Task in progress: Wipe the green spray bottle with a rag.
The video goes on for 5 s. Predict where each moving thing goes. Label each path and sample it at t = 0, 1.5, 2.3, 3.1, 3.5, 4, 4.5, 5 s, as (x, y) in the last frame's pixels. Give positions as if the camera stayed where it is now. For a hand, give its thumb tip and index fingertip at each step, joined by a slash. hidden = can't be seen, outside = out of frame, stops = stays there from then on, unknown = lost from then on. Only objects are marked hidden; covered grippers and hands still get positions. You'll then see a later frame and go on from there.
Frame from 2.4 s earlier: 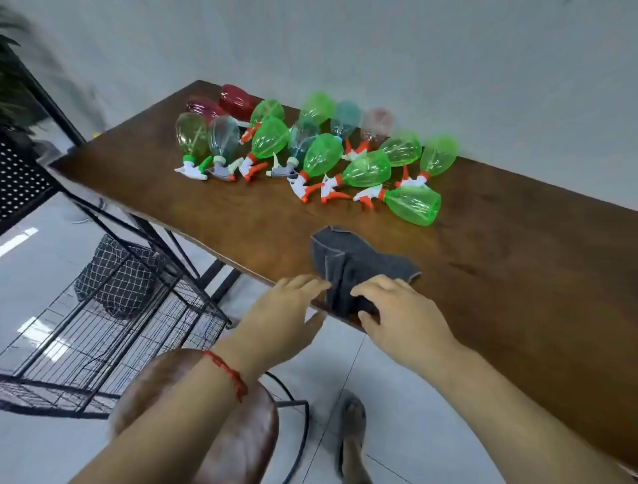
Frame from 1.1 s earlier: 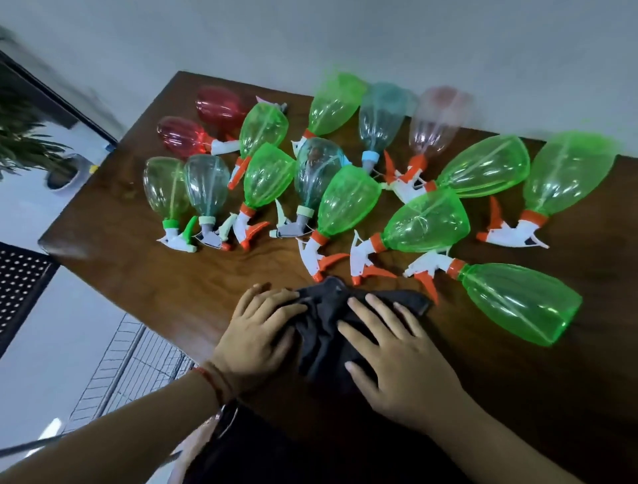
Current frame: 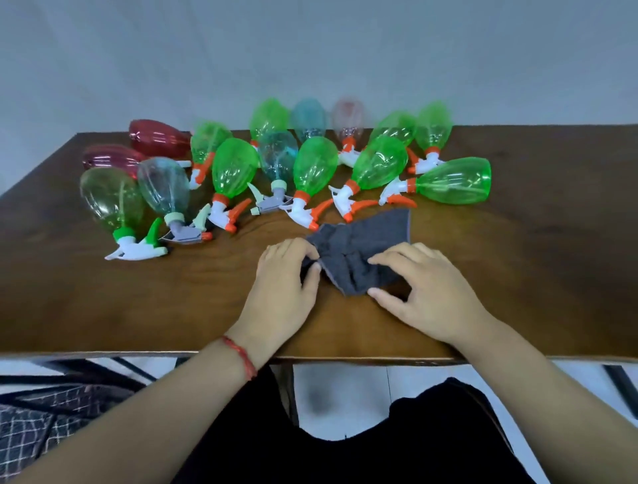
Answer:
dark gray rag: (357, 250) (352, 265) (352, 277) (354, 263) (360, 264) (355, 236) (322, 259) (328, 261)
left hand: (314, 266)/(315, 262) (284, 273)/(283, 290) (297, 252)/(296, 260) (301, 242)/(305, 245) (333, 274)/(343, 273) (333, 198)/(362, 248) (300, 243)/(302, 249) (316, 261)/(320, 244)
right hand: (372, 291)/(371, 266) (405, 296)/(390, 282) (391, 241)/(397, 222) (403, 239)/(396, 241) (400, 262)/(406, 257) (360, 229)/(352, 202) (356, 242)/(347, 236) (349, 272)/(336, 266)

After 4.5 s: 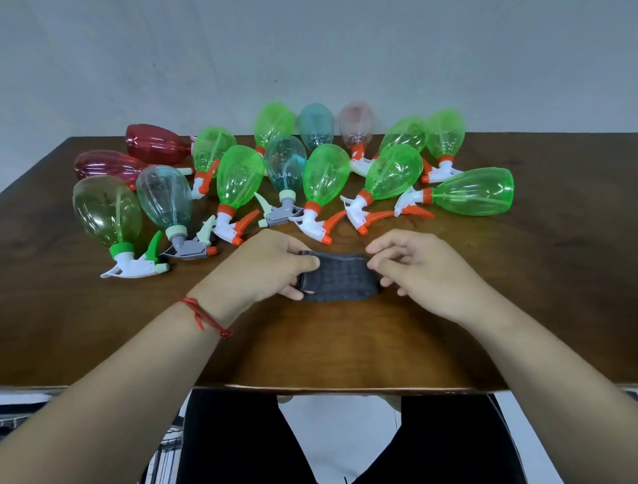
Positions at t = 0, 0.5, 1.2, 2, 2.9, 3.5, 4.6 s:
dark gray rag: (340, 276) (347, 279) (331, 192) (363, 190) (354, 200) (363, 194) (362, 187)
green spray bottle with white and orange trigger: (324, 181) (324, 181) (324, 181) (324, 181) (319, 185) (328, 187) (332, 200)
left hand: (316, 259)/(317, 265) (334, 281)/(338, 261) (315, 179)/(321, 192) (301, 228)/(322, 210) (303, 147)/(305, 143) (337, 218)/(324, 154) (344, 236)/(331, 161)
right hand: (377, 259)/(367, 253) (369, 291)/(354, 284) (330, 172)/(324, 162) (362, 173)/(360, 172) (355, 181)/(350, 175) (368, 170)/(358, 166) (367, 191)/(347, 166)

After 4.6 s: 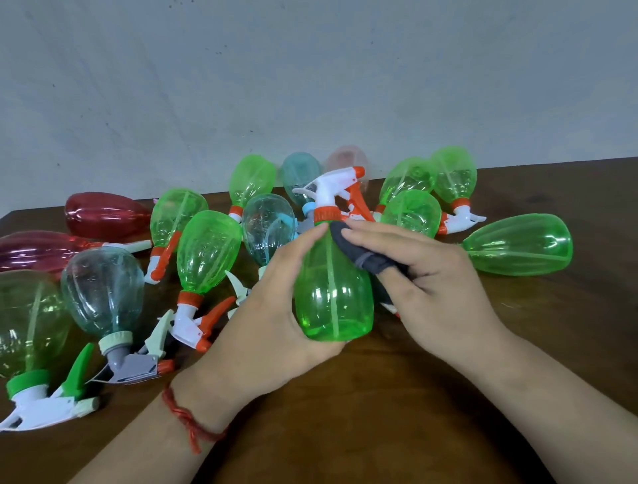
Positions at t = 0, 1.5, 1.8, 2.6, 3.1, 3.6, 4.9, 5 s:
dark gray rag: (373, 259) (365, 264) (345, 289) (379, 268) (359, 269) (351, 285) stops
green spray bottle with white and orange trigger: (332, 275) (329, 281) (288, 254) (331, 280) (314, 268) (291, 254) (281, 248) (286, 252)
left hand: (356, 332)/(327, 228) (353, 340)/(319, 229) (335, 305)/(275, 212) (359, 345)/(323, 235) (352, 323)/(306, 220) (341, 304)/(286, 213) (329, 291)/(266, 208) (333, 299)/(275, 211)
right hand: (380, 263)/(349, 234) (364, 266)/(339, 239) (372, 290)/(321, 263) (375, 262)/(348, 225) (366, 275)/(331, 245) (364, 278)/(328, 253) stops

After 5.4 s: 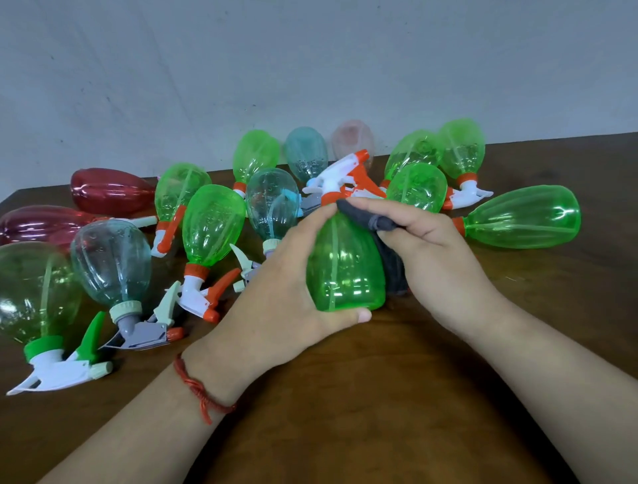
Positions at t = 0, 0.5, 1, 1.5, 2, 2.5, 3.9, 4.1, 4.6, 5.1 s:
dark gray rag: (384, 245) (386, 246) (356, 260) (391, 241) (380, 241) (358, 255) (358, 256) (370, 246) (388, 236) (360, 257)
green spray bottle with white and orange trigger: (342, 251) (340, 253) (288, 220) (341, 243) (334, 241) (292, 222) (297, 220) (318, 231) (341, 245) (291, 218)
left hand: (370, 317)/(338, 205) (360, 318)/(333, 218) (338, 264)/(279, 184) (366, 309)/(331, 201) (365, 302)/(325, 195) (340, 263)/(283, 182) (342, 271)/(286, 179) (350, 290)/(307, 185) (359, 314)/(330, 203) (339, 265)/(284, 176)
right hand: (380, 228)/(352, 204) (383, 232)/(357, 205) (371, 249)/(334, 229) (384, 232)/(358, 196) (380, 237)/(352, 202) (368, 249)/(334, 220) (378, 250)/(339, 235) (373, 233)/(348, 211) (381, 224)/(364, 197) (376, 250)/(340, 230)

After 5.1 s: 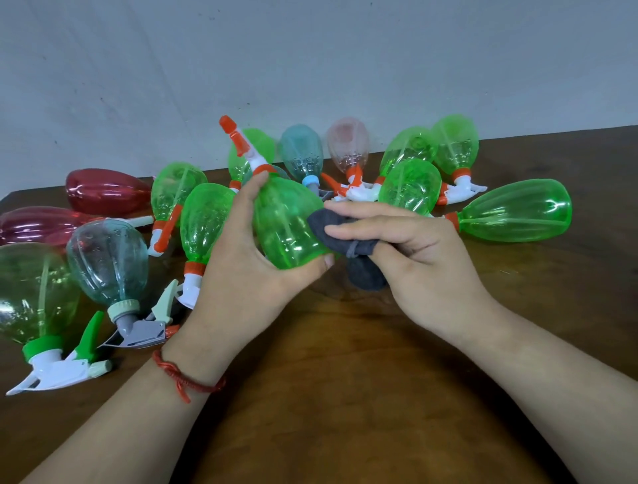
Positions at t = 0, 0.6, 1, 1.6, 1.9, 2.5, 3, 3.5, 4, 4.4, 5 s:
dark gray rag: (355, 251) (391, 230) (381, 232) (360, 250) (368, 244) (385, 231) (358, 253) (388, 234) (380, 236) (355, 251) (387, 231)
green spray bottle with white and orange trigger: (286, 215) (338, 238) (332, 241) (285, 207) (309, 222) (334, 237) (291, 213) (336, 235) (328, 227) (284, 203) (334, 229)
left hand: (334, 261)/(279, 173) (361, 310)/(326, 191) (359, 304)/(323, 195) (329, 252)/(265, 167) (345, 277)/(291, 179) (355, 298)/(314, 192) (330, 260)/(271, 173) (361, 301)/(321, 189) (355, 290)/(310, 184) (325, 245)/(259, 161) (355, 293)/(314, 185)
right hand: (371, 245)/(335, 225) (379, 223)/(358, 189) (373, 221)/(356, 194) (365, 237)/(345, 210) (367, 229)/(349, 203) (380, 221)/(363, 186) (359, 240)/(337, 215) (373, 222)/(356, 184) (374, 225)/(357, 186) (363, 234)/(341, 206) (372, 223)/(350, 184)

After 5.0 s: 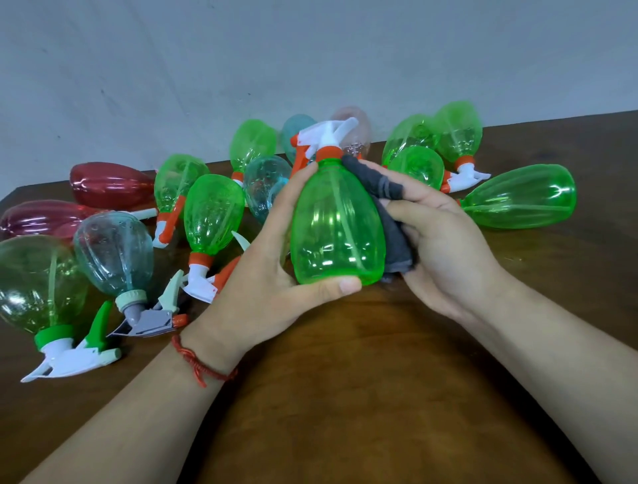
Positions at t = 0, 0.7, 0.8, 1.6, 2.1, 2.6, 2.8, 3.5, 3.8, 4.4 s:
dark gray rag: (389, 218) (353, 235) (360, 231) (338, 225) (334, 270) (339, 270) (353, 241) (387, 209) (418, 168) (412, 181)
green spray bottle with white and orange trigger: (336, 217) (292, 187) (298, 188) (285, 203) (277, 177) (296, 183) (280, 186) (305, 217) (332, 233) (351, 245)
left hand: (357, 279)/(316, 173) (328, 236)/(269, 158) (293, 197)/(267, 159) (276, 180)/(307, 181) (302, 189)/(271, 165) (312, 206)/(283, 165) (301, 196)/(273, 160) (324, 224)/(297, 171) (351, 241)/(333, 200) (371, 251)/(356, 208)
right hand: (374, 210)/(351, 171) (358, 228)/(343, 187) (363, 218)/(349, 179) (360, 229)/(325, 192) (344, 236)/(316, 222) (366, 206)/(319, 209) (371, 199)/(328, 200) (391, 192)/(379, 165) (426, 151)/(434, 128) (408, 162)/(408, 138)

